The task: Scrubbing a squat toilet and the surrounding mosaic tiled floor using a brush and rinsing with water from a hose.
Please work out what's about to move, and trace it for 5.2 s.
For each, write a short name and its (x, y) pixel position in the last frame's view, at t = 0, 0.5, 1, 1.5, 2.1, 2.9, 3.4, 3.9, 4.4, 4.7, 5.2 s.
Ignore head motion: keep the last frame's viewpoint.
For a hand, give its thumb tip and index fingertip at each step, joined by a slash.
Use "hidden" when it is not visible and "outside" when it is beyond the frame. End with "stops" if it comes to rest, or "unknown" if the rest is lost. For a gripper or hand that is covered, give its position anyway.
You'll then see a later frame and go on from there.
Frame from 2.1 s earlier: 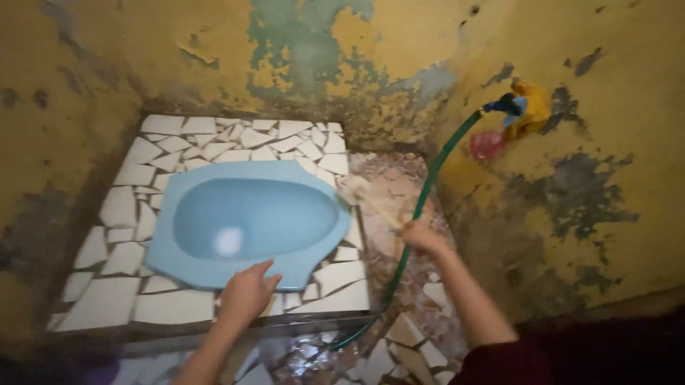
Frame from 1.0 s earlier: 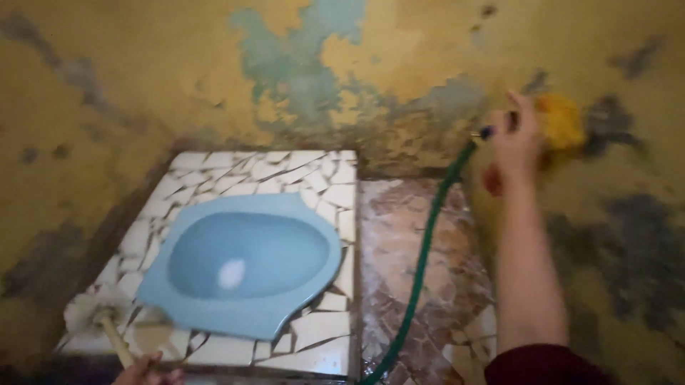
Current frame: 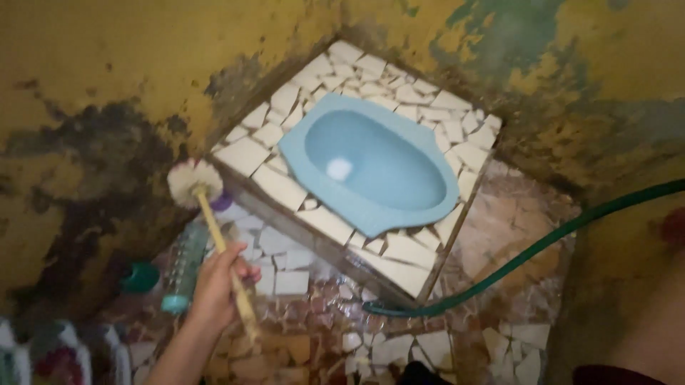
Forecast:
toilet brush with cream handle and red-tipped bristles: (215, 237) (209, 224) (210, 219) (235, 233) (245, 234) (269, 242) (289, 216) (276, 286) (248, 274) (260, 254) (252, 256)
left hand: (244, 243)/(239, 261) (230, 240)/(233, 235) (223, 248)/(226, 241) (231, 267)/(236, 259) (240, 269)/(243, 263) (277, 269)/(284, 279) (304, 243)/(316, 240) (146, 270)/(140, 259) (89, 287)/(74, 256) (60, 274)/(10, 253) (36, 274)/(7, 250)
right hand: (665, 169)/(657, 171) (358, 274)/(360, 269) (383, 331)/(374, 316) (341, 333)/(335, 303) (390, 245)/(392, 250) outside (296, 311)/(295, 288) (311, 306)/(315, 293) (272, 286)/(282, 281) (273, 275)/(287, 280) (263, 282)/(273, 287)

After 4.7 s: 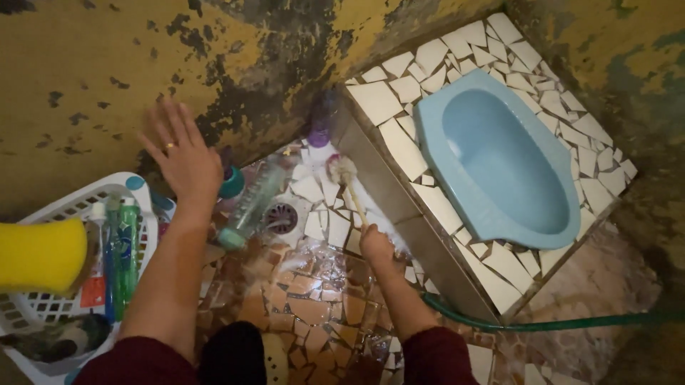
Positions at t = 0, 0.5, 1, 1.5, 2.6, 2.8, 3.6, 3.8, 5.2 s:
toilet brush with cream handle and red-tipped bristles: (354, 200) (351, 199) (338, 190) (350, 218) (368, 232) (360, 221) (340, 202) (335, 201) (346, 235)
left hand: (210, 145)/(182, 103) (197, 135)/(183, 99) (199, 134)/(190, 105) (199, 139)/(191, 104) (205, 138)/(181, 93) (197, 138)/(178, 93) (203, 138)/(180, 95) (200, 137)/(175, 93) (195, 140)/(182, 93)
right hand: (362, 226)/(369, 235) (356, 229)/(360, 237) (349, 217)/(355, 223) (364, 253)/(372, 254) (383, 260)/(379, 277) (372, 252)/(375, 265) (357, 223)/(365, 234) (354, 225)/(360, 238) (367, 258)/(377, 261)

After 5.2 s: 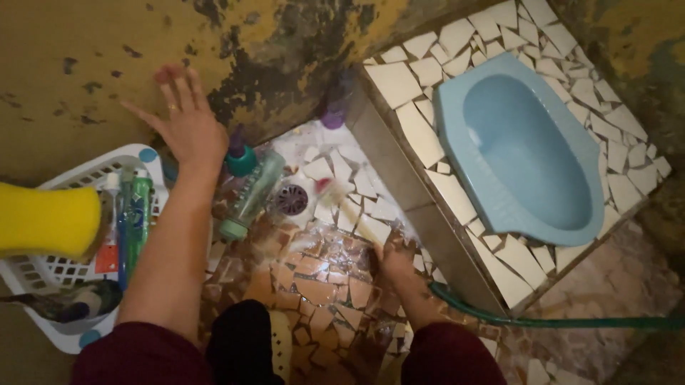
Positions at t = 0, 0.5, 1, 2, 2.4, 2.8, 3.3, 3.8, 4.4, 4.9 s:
toilet brush with cream handle and red-tipped bristles: (355, 219) (393, 242) (380, 201) (341, 192) (363, 189) (361, 205) (373, 184) (423, 119) (409, 114) (410, 93)
left hand: (207, 115)/(195, 66) (217, 116)/(201, 68) (218, 115)/(192, 65) (222, 121)/(195, 71) (220, 121)/(197, 70) (215, 116)/(196, 66) (217, 119)/(195, 68) (220, 118)/(193, 70) (219, 117)/(206, 79) (373, 175)/(375, 138)
right hand: (375, 243)/(385, 247) (405, 276)/(420, 267) (395, 231)/(397, 238) (359, 213)/(363, 226) (370, 213)/(373, 229) (378, 232)/(381, 247) (384, 205)/(388, 220) (426, 154)/(418, 177) (417, 149)/(429, 157) (416, 138)/(435, 148)

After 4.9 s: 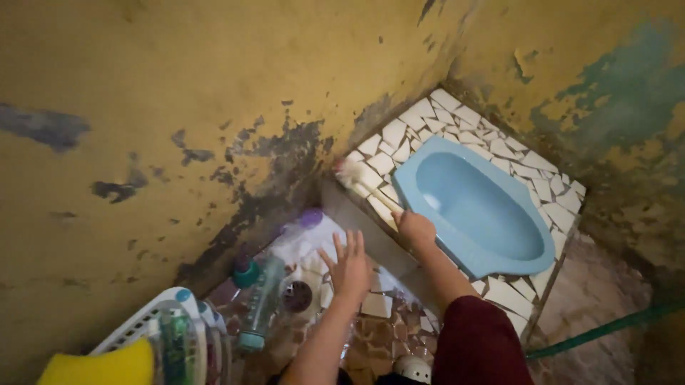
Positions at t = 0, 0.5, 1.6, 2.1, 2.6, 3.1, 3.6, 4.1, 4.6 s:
toilet brush with cream handle and red-tipped bristles: (375, 192) (389, 178) (397, 183) (395, 185) (406, 176) (406, 185) (396, 185) (388, 179) (391, 181)
left hand: (366, 262)/(359, 233) (300, 265)/(284, 239) (254, 284)/(237, 260) (258, 281)/(241, 261) (259, 289)/(239, 267) (268, 284)/(250, 262) (263, 287)/(244, 264) (254, 288)/(235, 261) (250, 289)/(232, 263)
right hand: (389, 225)/(405, 227) (406, 198)/(415, 209) (416, 200)/(426, 209) (416, 208)/(422, 217) (421, 194)/(428, 205) (426, 206)/(433, 213) (419, 202)/(425, 207) (413, 201)/(418, 208) (409, 200)/(420, 211)

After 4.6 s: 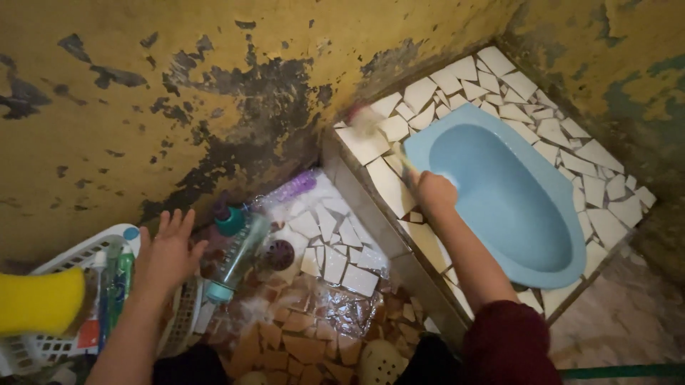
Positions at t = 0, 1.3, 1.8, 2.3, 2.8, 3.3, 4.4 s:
toilet brush with cream handle and red-tipped bristles: (393, 148) (388, 141) (384, 150) (379, 166) (393, 180) (400, 204) (416, 192)
left hand: (204, 241)/(191, 211) (205, 248)/(191, 216) (198, 250)/(184, 218) (198, 246)/(184, 217) (196, 248)/(179, 218) (203, 258)/(192, 223) (225, 252)/(217, 218)
right hand: (409, 174)/(423, 188) (402, 168)/(415, 180) (398, 175)/(413, 191) (407, 206)/(418, 205) (419, 214)/(431, 226) (429, 236)/(446, 255) (451, 231)/(456, 243)

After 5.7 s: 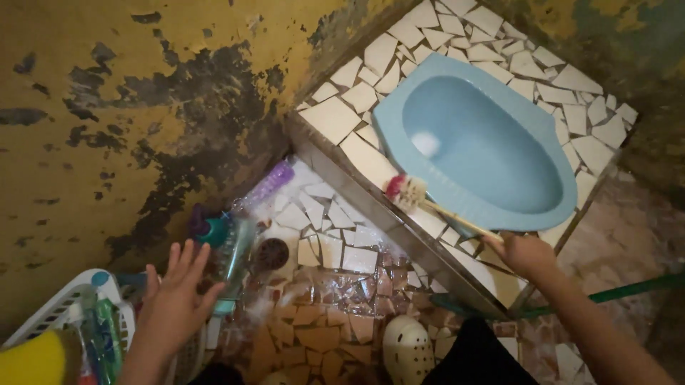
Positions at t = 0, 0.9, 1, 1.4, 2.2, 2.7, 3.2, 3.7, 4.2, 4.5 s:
toilet brush with cream handle and red-tipped bristles: (446, 215) (408, 199) (417, 216) (395, 193) (371, 170) (368, 161) (368, 186) (352, 138) (350, 126) (336, 131)
left hand: (222, 288)/(207, 245) (219, 299)/(204, 254) (216, 301)/(198, 258) (234, 296)/(225, 251) (259, 279)/(253, 238) (269, 274)/(262, 236) (268, 272)/(263, 233) (251, 274)/(241, 239) (229, 282)/(218, 243) (240, 272)/(232, 232)
right hand: (485, 244)/(507, 247) (436, 235)/(452, 257) (441, 255)/(446, 281) (414, 234)/(411, 243) (379, 205)/(378, 200) (406, 203)/(390, 167) (407, 210)/(396, 188) (388, 166)/(373, 146) (375, 151)/(366, 130) (375, 154)/(361, 136)

